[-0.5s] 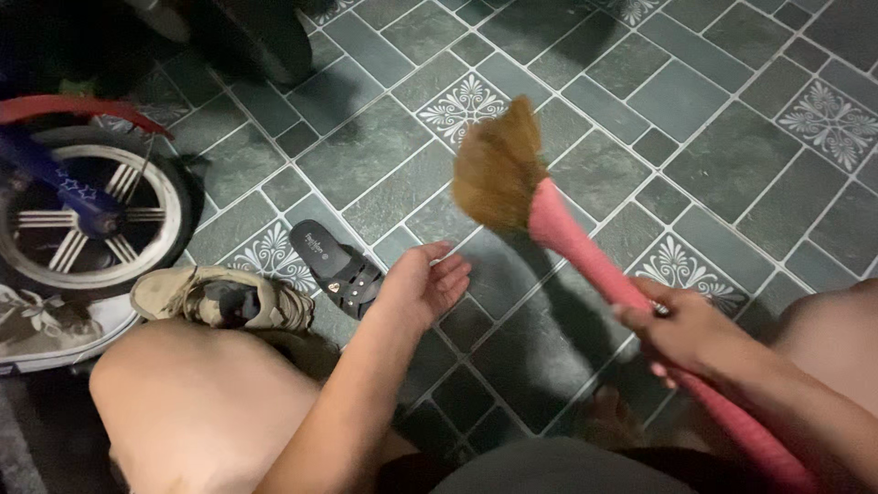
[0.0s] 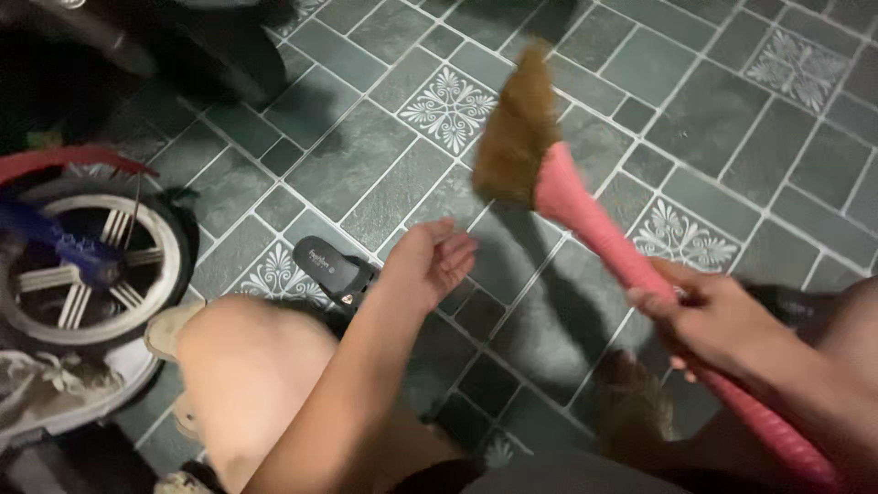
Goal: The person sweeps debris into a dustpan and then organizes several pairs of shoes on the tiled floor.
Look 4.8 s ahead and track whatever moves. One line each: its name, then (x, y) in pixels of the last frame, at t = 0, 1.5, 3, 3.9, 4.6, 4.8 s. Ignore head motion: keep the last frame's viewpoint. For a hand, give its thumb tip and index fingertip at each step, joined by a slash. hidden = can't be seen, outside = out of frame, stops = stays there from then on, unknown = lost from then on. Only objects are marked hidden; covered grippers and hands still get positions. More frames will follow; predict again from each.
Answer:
straw broom with pink handle: (593, 229) (633, 435) (790, 409) (865, 431) outside outside
left hand: (445, 226)/(452, 226) (529, 319)/(507, 312) (597, 345)/(562, 328) (601, 424)/(551, 409) (773, 356)/(768, 348) outside
right hand: (636, 297)/(640, 268) (657, 470)/(651, 425) (806, 440)/(783, 413) outside/(862, 433) outside outside

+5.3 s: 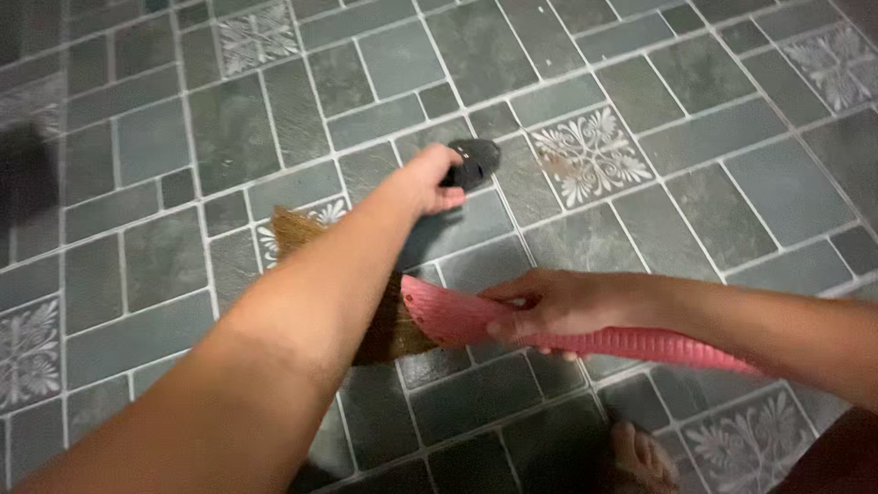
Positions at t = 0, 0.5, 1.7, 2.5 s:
straw broom with pink handle: (460, 317) (468, 319) (485, 269) (513, 216)
black slide sandal: (457, 165) (446, 172) outside outside
left hand: (459, 157)/(454, 164) (467, 166)/(467, 164) outside (317, 432)/(299, 431)
right hand: (487, 329)/(468, 315) (495, 333)/(479, 313) (526, 260)/(504, 239) (562, 195)/(535, 184)

